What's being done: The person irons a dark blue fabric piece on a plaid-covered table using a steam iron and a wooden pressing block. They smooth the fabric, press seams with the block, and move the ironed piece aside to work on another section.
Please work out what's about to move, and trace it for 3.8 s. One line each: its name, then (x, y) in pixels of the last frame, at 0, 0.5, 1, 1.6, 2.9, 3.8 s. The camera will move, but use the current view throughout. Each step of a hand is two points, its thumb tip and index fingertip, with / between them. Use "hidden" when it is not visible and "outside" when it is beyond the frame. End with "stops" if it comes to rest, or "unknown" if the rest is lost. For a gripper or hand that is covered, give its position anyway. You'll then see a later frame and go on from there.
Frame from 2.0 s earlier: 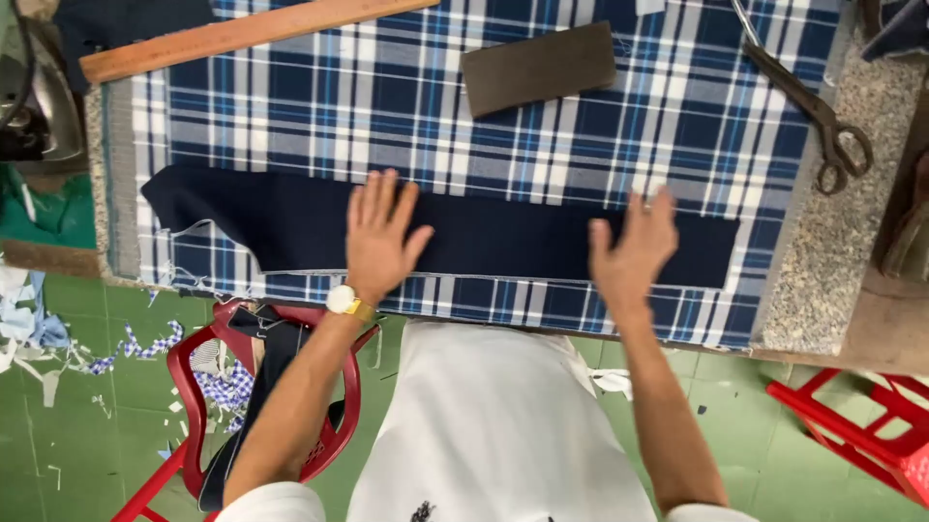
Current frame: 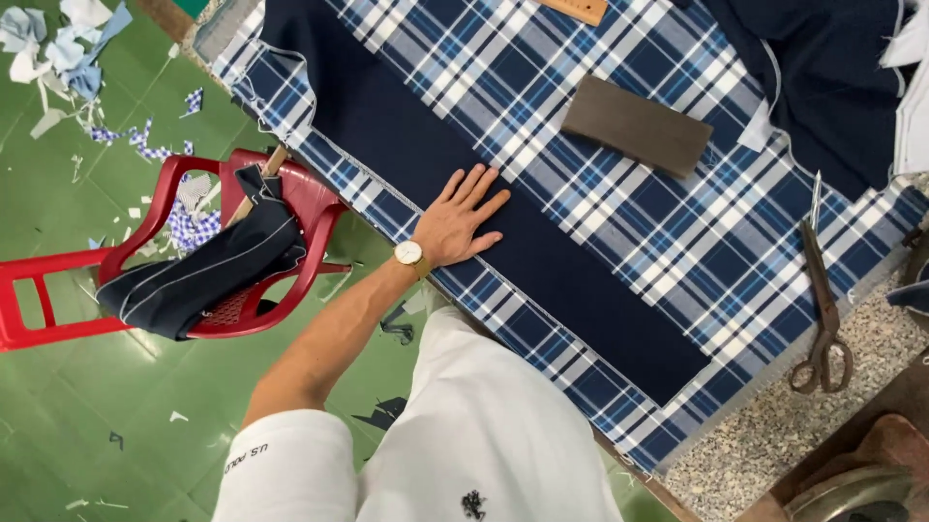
steam iron with black handle: hidden (752, 499) (537, 256) (449, 191) (299, 28) (343, 73)
left hand: (504, 236)/(513, 191) (429, 234)/(440, 195) (421, 251)/(425, 209) (410, 232)/(411, 186) (392, 228)/(393, 184) (383, 220)/(386, 179)

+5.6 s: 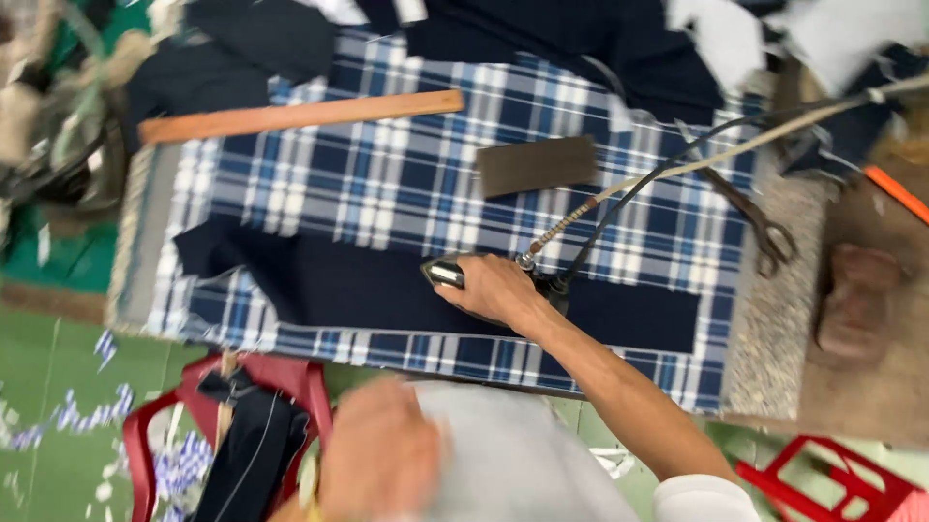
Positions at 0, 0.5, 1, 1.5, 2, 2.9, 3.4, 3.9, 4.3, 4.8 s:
steam iron with black handle: (491, 287) (666, 304) (688, 306) (579, 267) (463, 248) (460, 267) (624, 292) (676, 292) (655, 289) (542, 285)
dark brown wooden pressing block: (537, 165) (537, 165) (537, 165) (541, 153) (287, 146) (331, 233) (384, 253) (517, 274) (430, 256) (397, 251)
right hand: (442, 288)/(459, 288) (626, 281)/(644, 292) (659, 287)/(670, 294) (531, 275)/(544, 265) (403, 270)/(420, 257) (401, 293)/(427, 288) (577, 302)/(599, 305) (634, 302)/(658, 303) (603, 304)/(620, 292) (490, 301)/(506, 291)

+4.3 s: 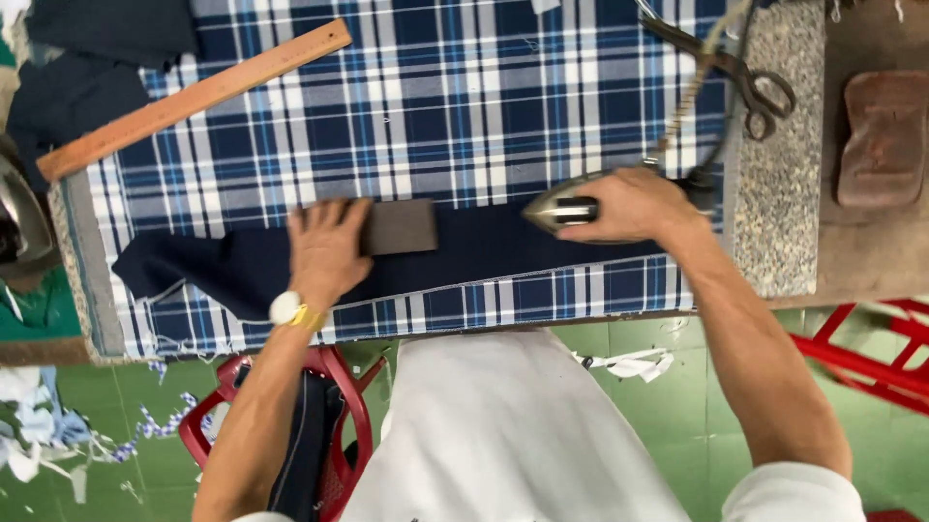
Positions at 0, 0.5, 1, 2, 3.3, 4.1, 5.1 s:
steam iron with black handle: (610, 207) (489, 231) (680, 207) (824, 271) (365, 294) (812, 278) outside
dark brown wooden pressing block: (370, 228) (336, 231) (382, 233) (651, 188) (648, 190) (648, 190) (634, 168)
left hand: (366, 263)/(367, 202) (329, 267)/(327, 204) (372, 268)/(368, 208) (634, 218)/(649, 163) (247, 380)/(243, 372) (598, 228)/(588, 200) (631, 193)/(632, 147)
right hand: (551, 239)/(575, 218) (432, 264)/(454, 246) (626, 212)/(648, 213) (772, 265)/(805, 275) (300, 346)/(339, 321) (764, 258)/(803, 282) outside

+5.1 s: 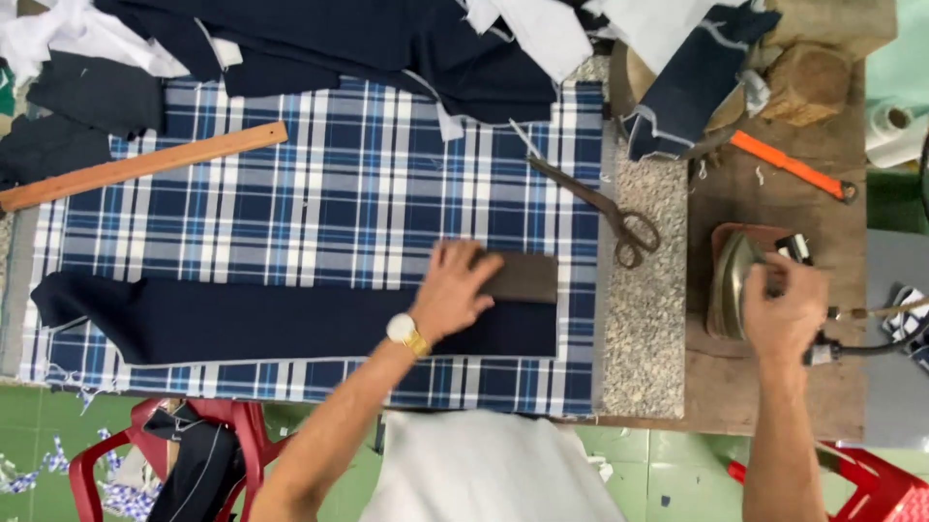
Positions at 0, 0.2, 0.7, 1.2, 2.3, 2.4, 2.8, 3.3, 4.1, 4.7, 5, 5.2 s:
steam iron with black handle: (758, 290) (758, 290) (758, 290) (758, 290) (742, 287) (743, 287) (759, 288) (759, 288) (759, 288) (759, 288) (772, 294) (779, 298)
dark brown wooden pressing block: (501, 276) (415, 218) (366, 202) stops
left hand: (496, 297)/(496, 258) (406, 244)/(406, 215) (393, 327)/(379, 292) (318, 313)/(302, 281) (307, 303)/(271, 279) (307, 303)/(272, 278) (308, 305)/(277, 276) (426, 330)/(414, 290) (187, 299)/(160, 265) (219, 327)/(192, 303) (234, 350)/(209, 334) (241, 375)/(217, 365)
right hand: (756, 266)/(768, 260) (627, 298)/(627, 286) (516, 303)/(523, 282) (554, 306)/(563, 290) (742, 285)/(797, 291) (742, 285)/(798, 291) (700, 255)/(737, 239) (477, 318)/(493, 286) (470, 324)/(497, 289) (709, 292)/(747, 272) (795, 270)/(801, 280) (789, 264)/(796, 268)

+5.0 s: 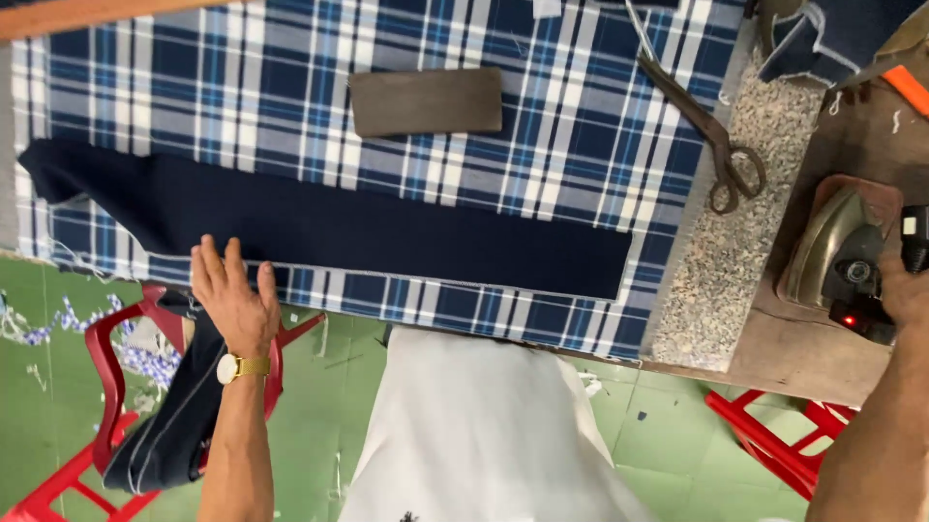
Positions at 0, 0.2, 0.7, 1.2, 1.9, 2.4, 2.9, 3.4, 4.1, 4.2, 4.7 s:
steam iron with black handle: (851, 264) (860, 270) (806, 300) (422, 274) (253, 250) (552, 296) (548, 270) (250, 195) (192, 157) (187, 159) (360, 196)
left hand: (265, 263)/(234, 240) (273, 292)/(245, 276) (225, 319)/(216, 317) (316, 333)/(318, 339) (297, 362)/(310, 368) (295, 314)/(301, 320) (313, 324)/(320, 330) (290, 361)/(303, 365) (42, 385)/(57, 383) outside (341, 136)/(322, 57)
right hand: (883, 241)/(886, 252) (882, 234)/(885, 239) (806, 270)/(842, 255) (374, 287)/(401, 250) (187, 290)/(221, 262) (531, 310)/(557, 290) (528, 268)/(554, 248) (182, 207)/(219, 174) (92, 167)/(150, 149) (91, 173)/(145, 158) (279, 208)/(319, 198)

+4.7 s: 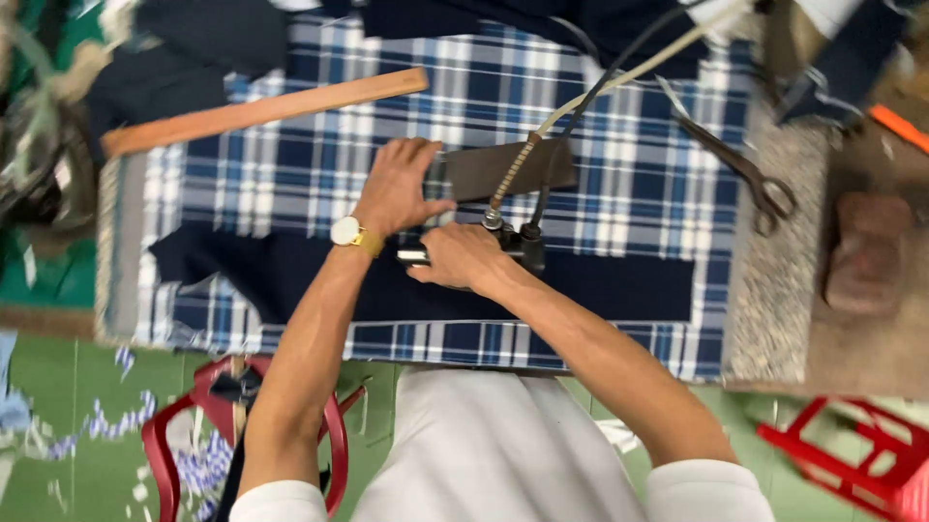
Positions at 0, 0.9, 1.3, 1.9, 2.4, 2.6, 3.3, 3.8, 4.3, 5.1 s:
steam iron with black handle: (472, 255) (670, 269) (573, 261) (547, 268) (725, 276) (742, 275) (624, 263) (710, 269) (819, 300) (907, 262)
dark brown wooden pressing block: (509, 170) (488, 251) (370, 243) (336, 243) (493, 251) (528, 258) (446, 264) (466, 265) (636, 264) (642, 262)
left hand: (452, 208)/(438, 148) (488, 280)/(500, 230) (371, 278)/(374, 222) (342, 278)/(340, 217) (493, 283)/(506, 229) (528, 285)/(547, 234) (452, 293)/(459, 238) (473, 297)/(483, 239) (635, 292)/(655, 241) (645, 288)/(667, 235)
right hand: (412, 272)/(434, 261) (626, 273)/(644, 271) (507, 281)/(526, 265) (500, 294)/(515, 284) (671, 283)/(688, 288) (686, 282)/(706, 288) (578, 295)/(587, 280) (661, 287)/(668, 283) (769, 291)/(780, 304) (922, 207)/outside

